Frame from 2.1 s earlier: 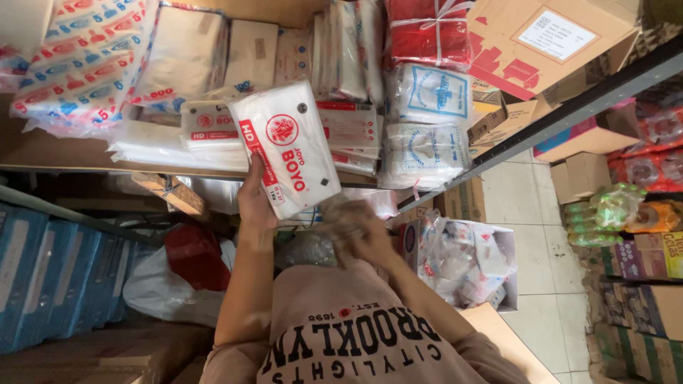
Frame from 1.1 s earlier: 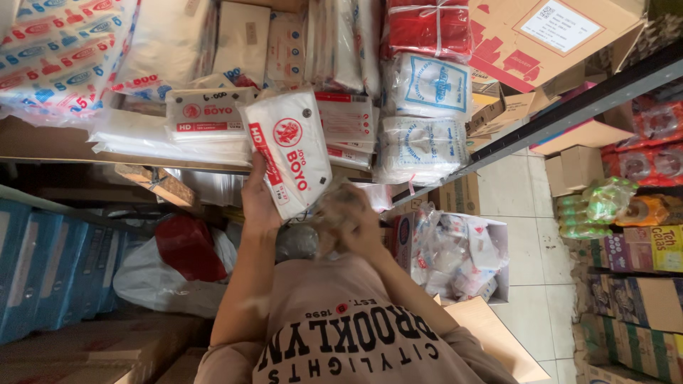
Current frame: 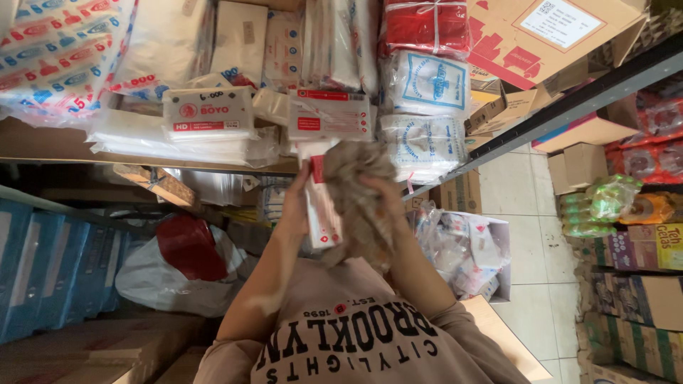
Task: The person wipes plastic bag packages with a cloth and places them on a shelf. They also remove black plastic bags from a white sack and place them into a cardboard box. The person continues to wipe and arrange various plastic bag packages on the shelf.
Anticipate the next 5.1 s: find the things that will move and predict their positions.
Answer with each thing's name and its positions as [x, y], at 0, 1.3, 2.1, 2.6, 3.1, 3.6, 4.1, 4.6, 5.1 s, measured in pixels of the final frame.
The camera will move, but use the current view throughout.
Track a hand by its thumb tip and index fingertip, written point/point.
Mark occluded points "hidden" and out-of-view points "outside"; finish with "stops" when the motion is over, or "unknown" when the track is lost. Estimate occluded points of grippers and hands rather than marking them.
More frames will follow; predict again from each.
white and red Boyo bag pack: [320, 197] [306, 181] [356, 116] [347, 117] [324, 127] stops
beige and orange checked cloth: [357, 197] [320, 176] [338, 211] [334, 214] [321, 203] [325, 207] [335, 162] [258, 208] [256, 155]
stack of Boyo bag packs with handwritten price: [208, 114] [208, 114] [208, 114] [208, 114] [208, 114] [216, 112] [234, 145] [221, 159] [255, 199]
left hand: [299, 170]/[325, 179] [281, 173]/[304, 153] [359, 148]/[372, 121] [359, 139]/[354, 105] [255, 147]/[245, 82] [237, 151]/[232, 71] [205, 131]/[240, 113] [194, 159]/[242, 127] [222, 167]/[260, 140]
right hand: [361, 176]/[356, 161] [302, 201]/[299, 163] [327, 203]/[330, 183] [325, 201]/[328, 181] [313, 192]/[316, 170] [318, 192]/[321, 169] [357, 135]/[369, 103] [250, 235]/[229, 215] [254, 168]/[236, 129]

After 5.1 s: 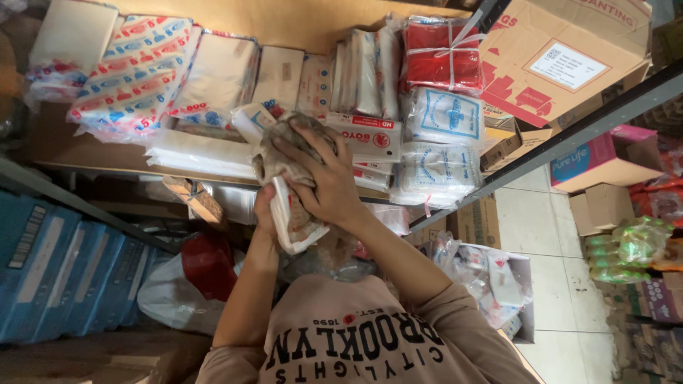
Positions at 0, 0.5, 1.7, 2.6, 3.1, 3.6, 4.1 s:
beige and orange checked cloth: [293, 165] [313, 228] [320, 196] [333, 227] [321, 208] [310, 224] [346, 217]
stack of Boyo bag packs with handwritten price: [286, 208] [275, 171] [292, 193] [289, 203] [302, 221] [282, 187] [305, 167]
left hand: [258, 180]/[292, 160] [255, 171]/[277, 153] [271, 200]/[304, 185] [250, 212]/[289, 180] [316, 244]/[302, 185] [279, 214]/[274, 173] [291, 176]/[272, 162]
right hand: [290, 177]/[279, 142] [289, 248]/[305, 222] [307, 226]/[306, 180] [327, 245]/[326, 208] [323, 251]/[304, 208] [305, 253]/[300, 213] [342, 218]/[351, 191]

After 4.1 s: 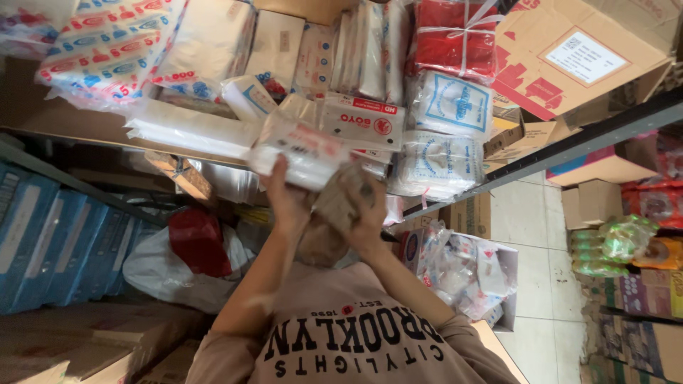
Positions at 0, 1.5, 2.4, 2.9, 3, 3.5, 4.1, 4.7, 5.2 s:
beige and orange checked cloth: [339, 208] [335, 207] [265, 108] stops
stack of Boyo bag packs with handwritten price: [299, 153] [377, 116] stops
left hand: [283, 162]/[263, 144] [327, 218]/[323, 190] [272, 120]/[239, 71] [363, 225]/[370, 219] [376, 248]/[387, 243] [415, 301]/[430, 294] [428, 278]/[430, 275] [423, 271]/[425, 267] [412, 280]/[415, 275]
right hand: [335, 209]/[347, 182] [332, 210]/[360, 187] [306, 208]/[323, 187] [355, 240]/[367, 228] [364, 253]/[372, 243] [404, 295]/[408, 288] [433, 251]/[441, 250] [426, 245]/[438, 238] [426, 249]/[424, 251]

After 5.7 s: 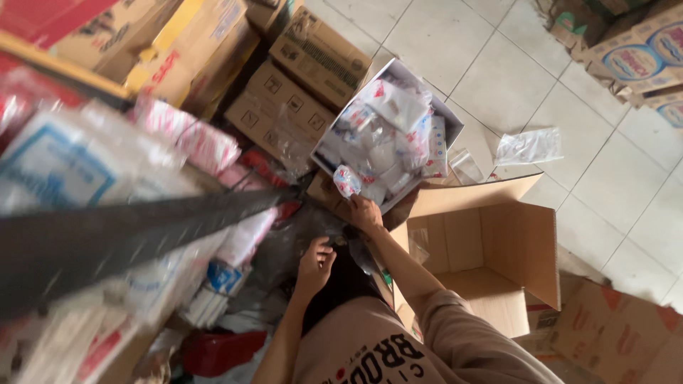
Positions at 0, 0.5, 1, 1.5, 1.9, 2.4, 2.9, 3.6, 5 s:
long clear package of white bags: [348, 182] [280, 262] outside outside outside outside outside outside outside
left hand: [334, 254]/[326, 239] [303, 292]/[256, 267] [244, 376]/[178, 357] outside outside outside outside outside outside
right hand: [350, 201]/[352, 201] [295, 269]/[306, 273] outside outside outside outside outside outside outside

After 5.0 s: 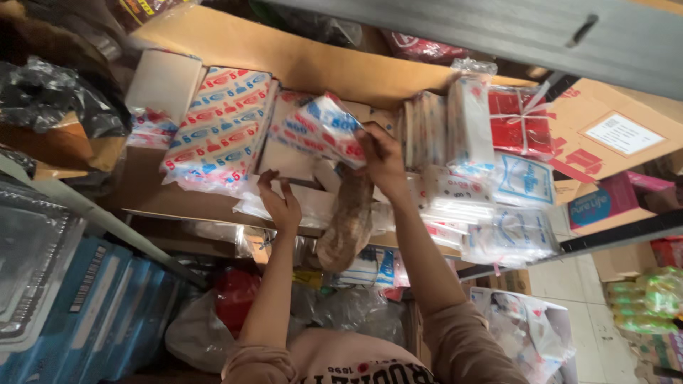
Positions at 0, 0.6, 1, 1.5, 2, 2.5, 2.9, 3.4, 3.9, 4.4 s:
flat bag package with red and blue 800 print: [318, 128] [326, 125] [287, 132] [291, 149] [291, 149] hidden hidden hidden hidden hidden
left hand: [288, 180]/[271, 170] [288, 163]/[282, 148] [275, 169]/[274, 164] [308, 188]/[303, 177] [307, 252]/[299, 244] [285, 289]/[278, 288] [289, 281]/[284, 277] [286, 280]/[278, 276] [293, 271]/[287, 267] [327, 257]/[324, 251]
right hand: [361, 138]/[355, 138] [368, 134]/[363, 133] [318, 197]/[298, 182] [330, 206]/[322, 194] [356, 253]/[348, 244] [339, 303]/[333, 294] [306, 296]/[301, 290] [298, 295]/[291, 289] [306, 294]/[300, 281] [348, 229]/[355, 206]

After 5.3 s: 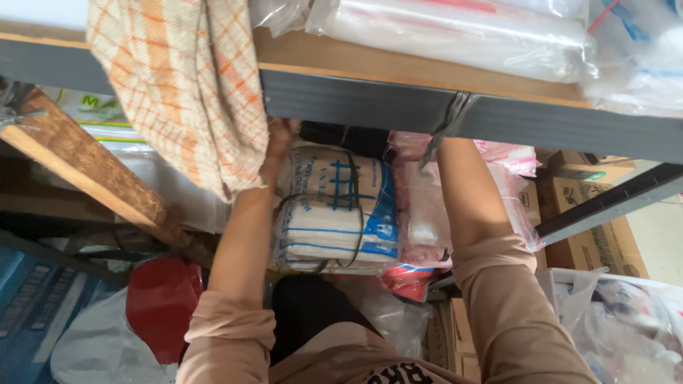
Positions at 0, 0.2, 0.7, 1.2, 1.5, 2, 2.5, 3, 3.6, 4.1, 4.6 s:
dark red plastic bag pack: [162, 307] [162, 307] [162, 307] [162, 307] [162, 307] [162, 307] [162, 307] [162, 307] [162, 307] [164, 307] [194, 301]
left hand: [287, 117]/[279, 106] [242, 109]/[230, 98] [246, 141]/[231, 127] [289, 196]/[289, 174] [251, 221]/[248, 210] [218, 281]/[213, 271] [231, 292]/[224, 279] [251, 292]/[242, 276] [273, 284]/[273, 284] [212, 303]/[167, 299] [225, 317]/[224, 320]
right hand: [407, 76]/[427, 62] [402, 74]/[419, 65] [343, 74]/[357, 68] [343, 144]/[355, 129] [363, 233]/[354, 209] [362, 266]/[341, 242] [288, 121]/[283, 102] [292, 174]/[288, 151] [333, 328]/[308, 309] [248, 320]/[237, 307] [207, 309]/[209, 315]

